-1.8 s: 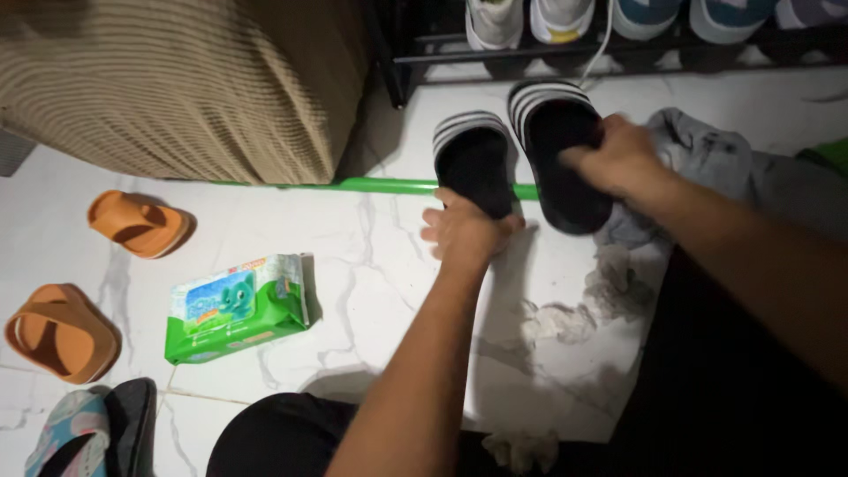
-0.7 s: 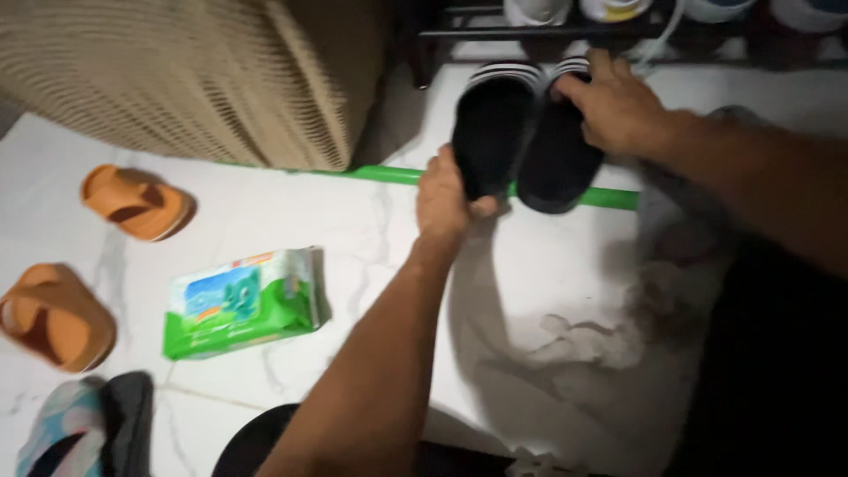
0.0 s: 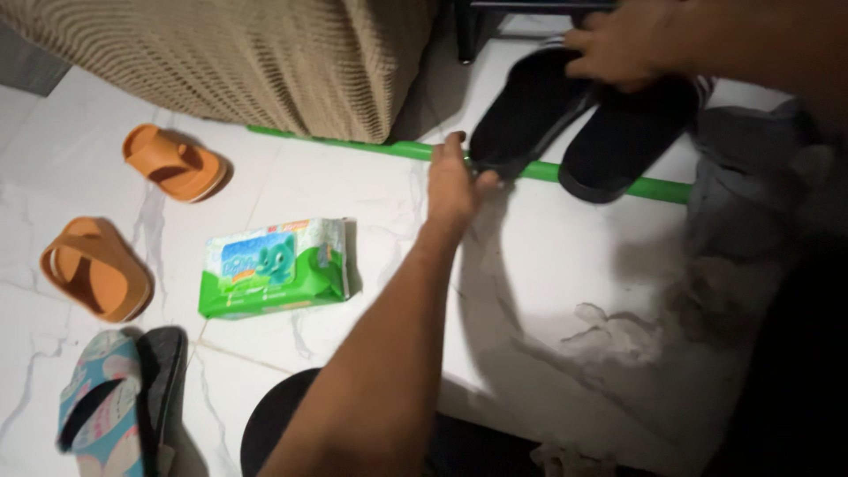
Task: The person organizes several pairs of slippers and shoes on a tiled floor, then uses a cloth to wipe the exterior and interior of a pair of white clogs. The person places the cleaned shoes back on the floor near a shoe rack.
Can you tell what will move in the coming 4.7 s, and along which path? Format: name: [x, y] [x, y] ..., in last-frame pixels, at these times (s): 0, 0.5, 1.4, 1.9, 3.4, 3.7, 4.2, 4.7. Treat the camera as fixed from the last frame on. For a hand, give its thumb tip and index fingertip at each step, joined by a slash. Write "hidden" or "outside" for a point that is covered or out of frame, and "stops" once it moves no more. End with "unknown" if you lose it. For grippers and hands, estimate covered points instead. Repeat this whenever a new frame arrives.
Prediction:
black slide with white stripes: [533, 109] [535, 87] [613, 109] [593, 64] [587, 58] [587, 72] stops
black slide with white stripes: [636, 135] [621, 136] [545, 120] [509, 72] [506, 43] [499, 47] [501, 51] [504, 39]
left hand: [492, 180]/[460, 134] [476, 144]/[440, 156] [566, 181]/[556, 100] [484, 82]/[468, 96] [534, 52]/[524, 52] [545, 49]/[532, 40] [575, 41]/[550, 28] outside
right hand: [614, 73]/[577, 67] [615, 82]/[608, 68] [639, 133]/[653, 68] [593, 103]/[600, 86] [586, 125]/[593, 82] [585, 18]/[593, 10] [595, 21]/[599, 12] [640, 86]/[640, 76]

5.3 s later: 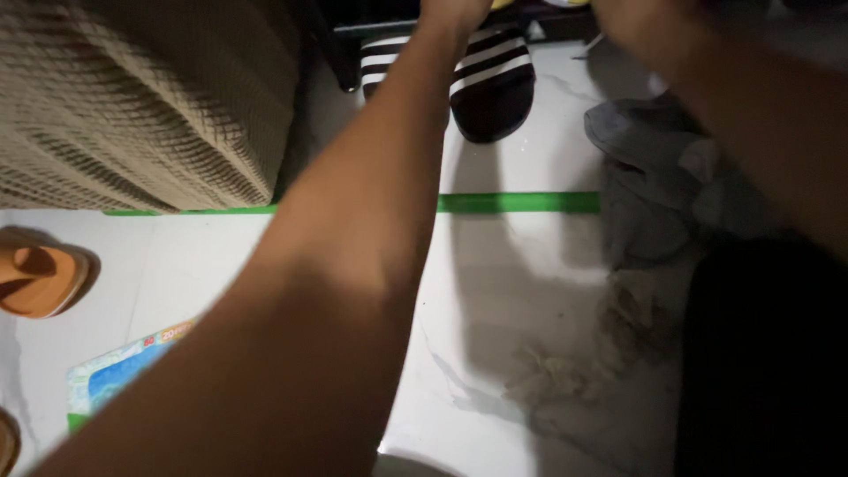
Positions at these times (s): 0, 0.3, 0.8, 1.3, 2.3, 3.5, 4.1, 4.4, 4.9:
black slide with white stripes: [493, 80] [496, 67] [495, 60] [416, 118] stops
black slide with white stripes: [386, 64] [412, 67] [411, 58] [394, 80] stops
turquoise floral slide: outside outside outside outside outside outside outside [12, 245] [31, 299]
left hand: [483, 59]/[471, 43] [446, 118]/[399, 137] [433, 95]/[408, 94] [383, 220]/[376, 207] outside outside outside outside outside
right hand: [524, 136]/[516, 121] [516, 151]/[508, 131] [509, 128]/[501, 106] [404, 205]/[389, 184] outside outside outside outside outside/[47, 459]

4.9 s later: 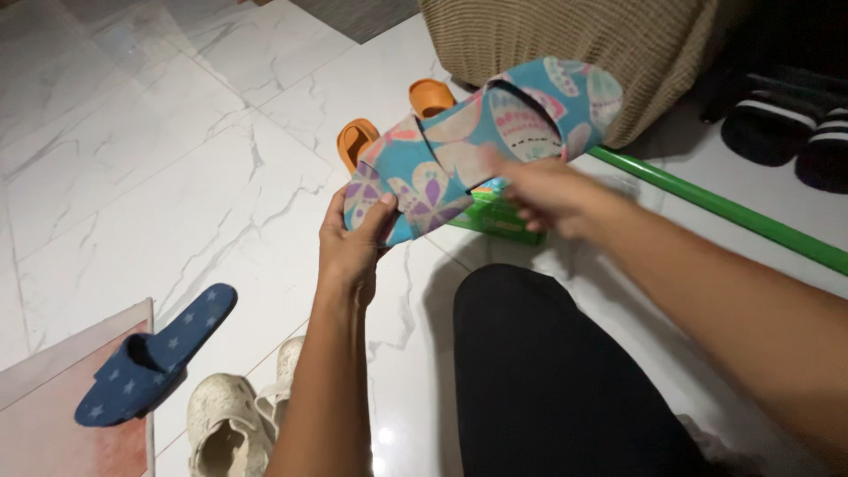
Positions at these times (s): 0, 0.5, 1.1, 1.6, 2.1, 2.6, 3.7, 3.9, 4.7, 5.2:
turquoise floral slide: [523, 126] [620, 115] outside outside [808, 67] outside hidden hidden hidden hidden
turquoise floral slide: [417, 183] [513, 165] [759, 106] outside hidden hidden hidden hidden hidden hidden
navy slide with stars: [154, 356] [154, 356] [154, 356] [154, 356] [154, 356] [154, 356] [154, 356] [163, 329] [357, 272] [325, 323]
left hand: [391, 198]/[371, 182] [482, 178]/[484, 175] [660, 126]/[657, 128] [715, 185]/[705, 173] [697, 203]/[694, 193] [676, 209]/[674, 199] [210, 361]/[171, 362] [195, 373]/[158, 381] [337, 314]/[307, 280] [212, 420]/[175, 414]
right hand: [491, 155]/[509, 197] [700, 77]/[681, 78] outside outside [806, 103]/[814, 109] [841, 105]/[845, 107] [379, 298]/[378, 298] [378, 306]/[372, 304] [408, 254]/[400, 262] [297, 353]/[276, 318]

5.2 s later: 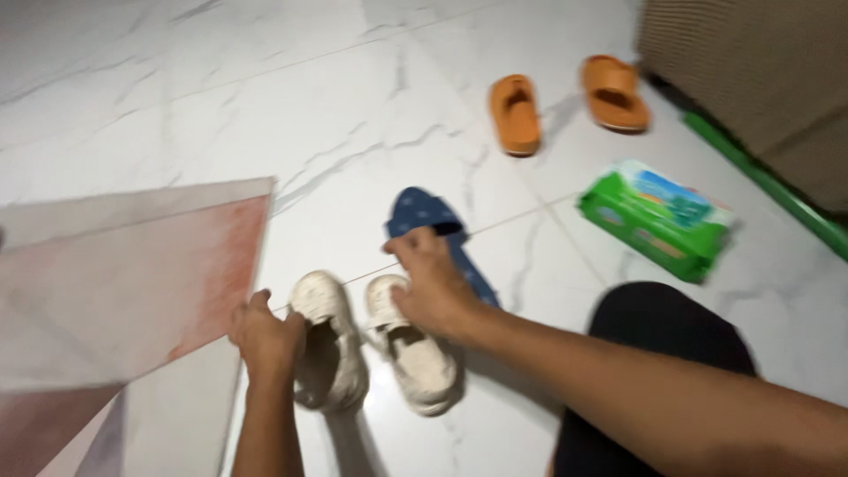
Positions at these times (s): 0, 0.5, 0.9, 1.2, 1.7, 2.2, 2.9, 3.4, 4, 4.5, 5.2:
mottled gray-blue slide: hidden outside outside outside outside outside outside outside outside outside [819, 42]
mottled gray-blue slide: hidden hidden outside outside outside outside outside [32, 331] outside outside [625, 185]
left hand: [293, 316]/[264, 296] [207, 409]/[157, 396] [228, 448]/[177, 440] [145, 444]/[114, 438] outside outside [2, 266]/outside [29, 268]/[7, 262] [58, 302]/outside [81, 359]/[37, 338] [615, 65]/[522, 14]
right hand: [397, 292]/[387, 250] [242, 413]/[222, 329] [120, 427]/[93, 364] [136, 401]/[106, 361] [144, 415]/[103, 385] [146, 398]/[112, 372] [145, 387]/[110, 362] [148, 376]/[118, 348] [144, 368]/[99, 347] [173, 337]/[167, 283] outside

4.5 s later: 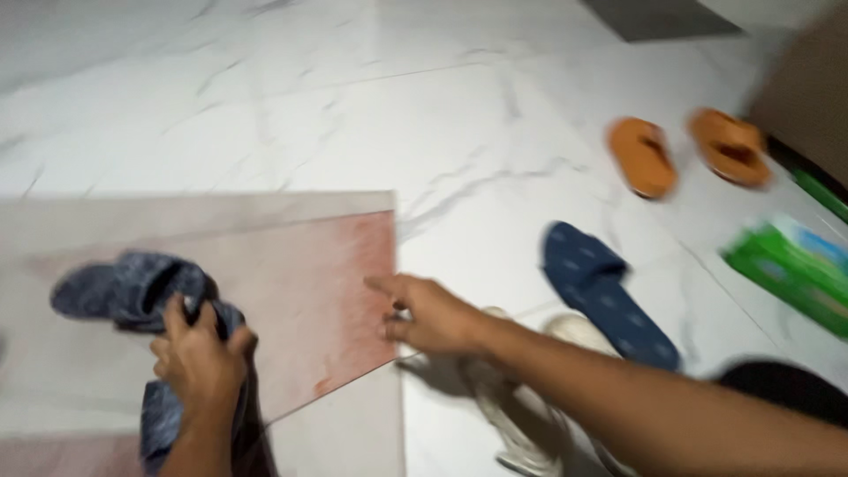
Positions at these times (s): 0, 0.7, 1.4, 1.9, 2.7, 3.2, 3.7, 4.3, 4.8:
mottled gray-blue slide: [130, 291] outside outside outside outside outside outside outside outside
mottled gray-blue slide: [186, 397] outside outside outside outside outside outside hidden hidden
left hand: [248, 334]/[211, 308] outside/[820, 100] [842, 213]/outside outside outside outside outside outside outside
right hand: [384, 332]/[367, 278] outside outside outside outside outside outside outside outside

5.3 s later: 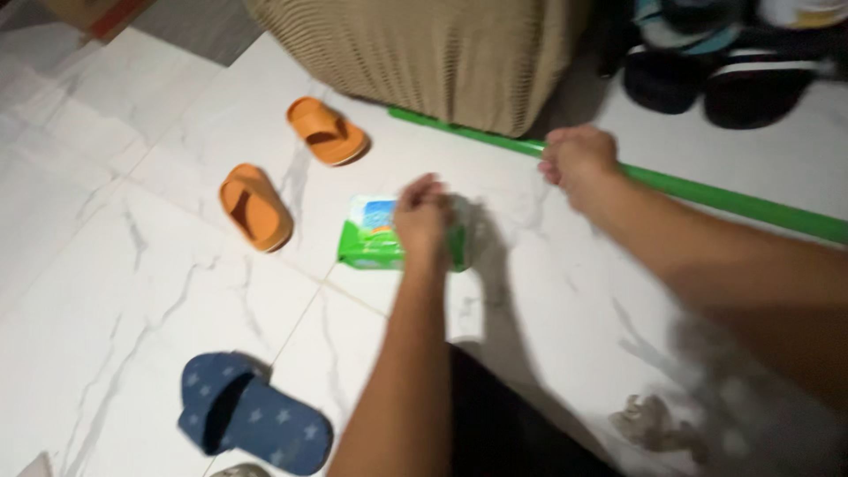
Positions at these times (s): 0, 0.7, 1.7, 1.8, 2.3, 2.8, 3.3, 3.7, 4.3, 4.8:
orange flip-flop: [256, 207] [290, 212] [395, 228] [397, 229] [399, 269] [414, 237] [732, 178] [836, 202] outside outside
orange flip-flop: [326, 130] [326, 130] [325, 134] [325, 141] [356, 178] [407, 142] [618, 237] [693, 256] [801, 221] [747, 181]
left hand: [439, 189]/[433, 177] [325, 234]/[313, 237] [372, 170]/[352, 152] [363, 167]/[338, 165] [325, 185]/[313, 177] [339, 125]/[354, 123] [671, 238]/[566, 182] [724, 311]/[607, 224] [819, 281]/[771, 233] [761, 221]/[724, 188]
right hand: [556, 143]/[552, 137] [408, 188]/[401, 182] [391, 246]/[363, 225] [385, 247]/[357, 219] [400, 239]/[371, 218] [393, 206]/[377, 198] [656, 182]/[686, 180] [744, 209]/[768, 201] outside outside/[837, 156]

